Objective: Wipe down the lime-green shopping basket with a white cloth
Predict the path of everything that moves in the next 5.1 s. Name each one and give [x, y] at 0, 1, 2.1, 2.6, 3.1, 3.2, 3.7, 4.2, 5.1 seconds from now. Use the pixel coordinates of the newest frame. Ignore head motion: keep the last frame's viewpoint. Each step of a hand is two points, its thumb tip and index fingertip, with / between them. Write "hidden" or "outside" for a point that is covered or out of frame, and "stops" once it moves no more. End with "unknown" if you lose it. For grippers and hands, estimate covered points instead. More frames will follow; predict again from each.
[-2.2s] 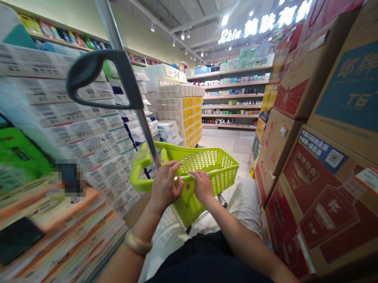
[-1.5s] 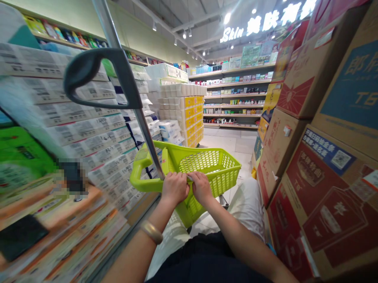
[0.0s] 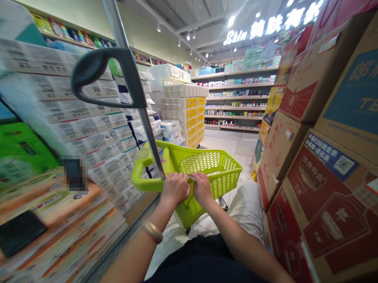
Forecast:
small white cloth: [192, 178] [199, 176] [202, 177] [213, 175] [205, 177] [208, 177] [202, 177] [195, 178] [207, 174]
right hand: [198, 182]/[190, 175] [202, 180]/[194, 175] [208, 182]/[199, 175] [216, 179]/[209, 174] [210, 180]/[202, 175] [213, 180]/[205, 175] [206, 180]/[199, 175] [200, 182]/[192, 176] [211, 177]/[204, 172]

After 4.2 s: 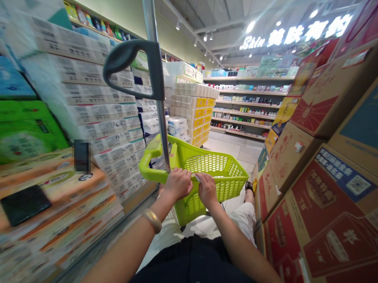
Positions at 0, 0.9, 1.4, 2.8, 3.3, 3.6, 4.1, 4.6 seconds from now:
small white cloth: [197, 177] [209, 175] [208, 175] [222, 179] [206, 179] [215, 183] [217, 184] [206, 181]
left hand: [191, 182]/[188, 179] [189, 177]/[187, 175] [188, 175]/[185, 173] [195, 185]/[198, 171] [189, 186]/[192, 173] [188, 186]/[190, 173] [186, 185]/[188, 173] [186, 185]/[187, 174]
right hand: [202, 182]/[194, 175] [213, 179]/[207, 173] [213, 179]/[206, 172] [226, 183]/[220, 176] [210, 184]/[204, 177] [216, 186]/[211, 179] [221, 188]/[214, 181] [212, 186]/[205, 179]

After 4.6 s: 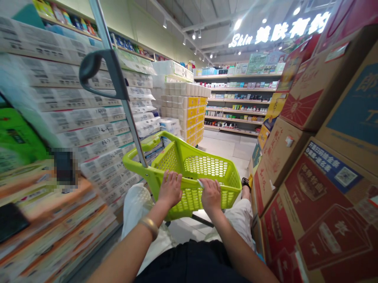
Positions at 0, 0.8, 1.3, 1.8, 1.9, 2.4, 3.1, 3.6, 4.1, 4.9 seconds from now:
small white cloth: [201, 182] [201, 182] [213, 183] [205, 183] [213, 183] [201, 182] [204, 182] [195, 182] [212, 184] [203, 183]
right hand: [207, 188]/[200, 180] [206, 187]/[200, 180] [216, 188]/[210, 181] [209, 187]/[203, 181] [216, 187]/[209, 181] [207, 187]/[200, 180] [210, 187]/[203, 181] [200, 187]/[193, 180] [217, 188]/[210, 182] [209, 188]/[202, 181]

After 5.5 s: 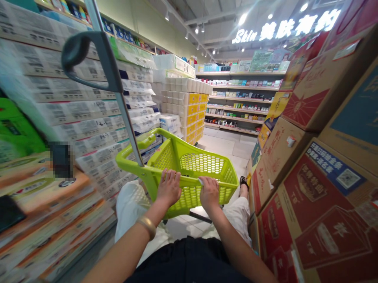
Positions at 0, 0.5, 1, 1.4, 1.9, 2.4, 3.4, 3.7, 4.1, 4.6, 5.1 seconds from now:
lime-green shopping basket cart: [182, 170] [185, 170] [183, 167] [184, 163] [185, 162] [188, 166] [187, 166] [187, 167] [185, 163] stops
small white cloth: [201, 181] [212, 181] [218, 181] [208, 180] [196, 188] [189, 193] [178, 184] [187, 198] [181, 189] [181, 191] [175, 191]
left hand: [179, 187]/[180, 175] [180, 187]/[181, 176] [177, 183]/[179, 171] [181, 179]/[182, 164] [182, 192]/[186, 173] [174, 193]/[181, 174] [171, 193]/[180, 176] [171, 194]/[179, 176] [169, 188]/[175, 172] [169, 185]/[174, 170] [168, 184]/[172, 169]
right hand: [207, 186]/[200, 179] [215, 186]/[208, 179] [222, 185]/[216, 178] [212, 187]/[207, 178] [196, 194]/[194, 185] [188, 198]/[187, 187] [178, 190]/[178, 182] [188, 206]/[187, 192] [182, 195]/[182, 185] [182, 198]/[181, 187] [178, 197]/[177, 186]

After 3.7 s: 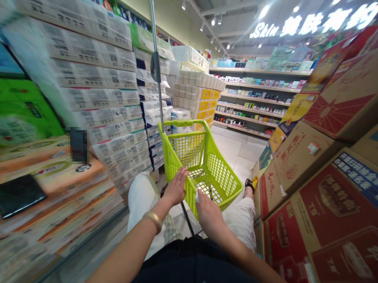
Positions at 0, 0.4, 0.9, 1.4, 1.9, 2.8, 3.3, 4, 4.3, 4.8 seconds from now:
lime-green shopping basket cart: [198, 164] [196, 159] [194, 157] stops
small white cloth: [197, 195] [191, 185] [191, 188] [186, 187] [187, 188] [183, 180] [180, 175] [182, 178] [185, 185] [188, 191]
left hand: [181, 189]/[189, 172] [179, 183]/[186, 167] [179, 180]/[185, 165] [177, 179]/[182, 164] [178, 179]/[182, 165] [178, 179]/[183, 165] [179, 176]/[182, 165] [177, 178]/[182, 167] [178, 180]/[183, 168] [178, 182]/[184, 167]
right hand: [198, 203]/[197, 189] [193, 192]/[192, 182] [192, 194]/[191, 183] [188, 193]/[187, 182] [188, 195]/[187, 183] [185, 186]/[185, 175] [183, 181]/[183, 172] [184, 184]/[182, 174] [187, 191]/[186, 180] [189, 197]/[188, 184]

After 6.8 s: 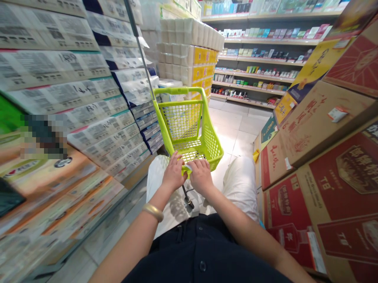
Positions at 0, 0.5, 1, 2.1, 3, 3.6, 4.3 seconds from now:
small white cloth: [188, 166] [202, 160] [207, 161] [183, 166] [201, 164] [199, 166] [208, 163]
right hand: [194, 170]/[189, 164] [204, 164]/[199, 160] [209, 163]/[203, 160] [184, 167]/[182, 165] [204, 165]/[199, 163] [203, 168]/[198, 165] [211, 165]/[205, 163]

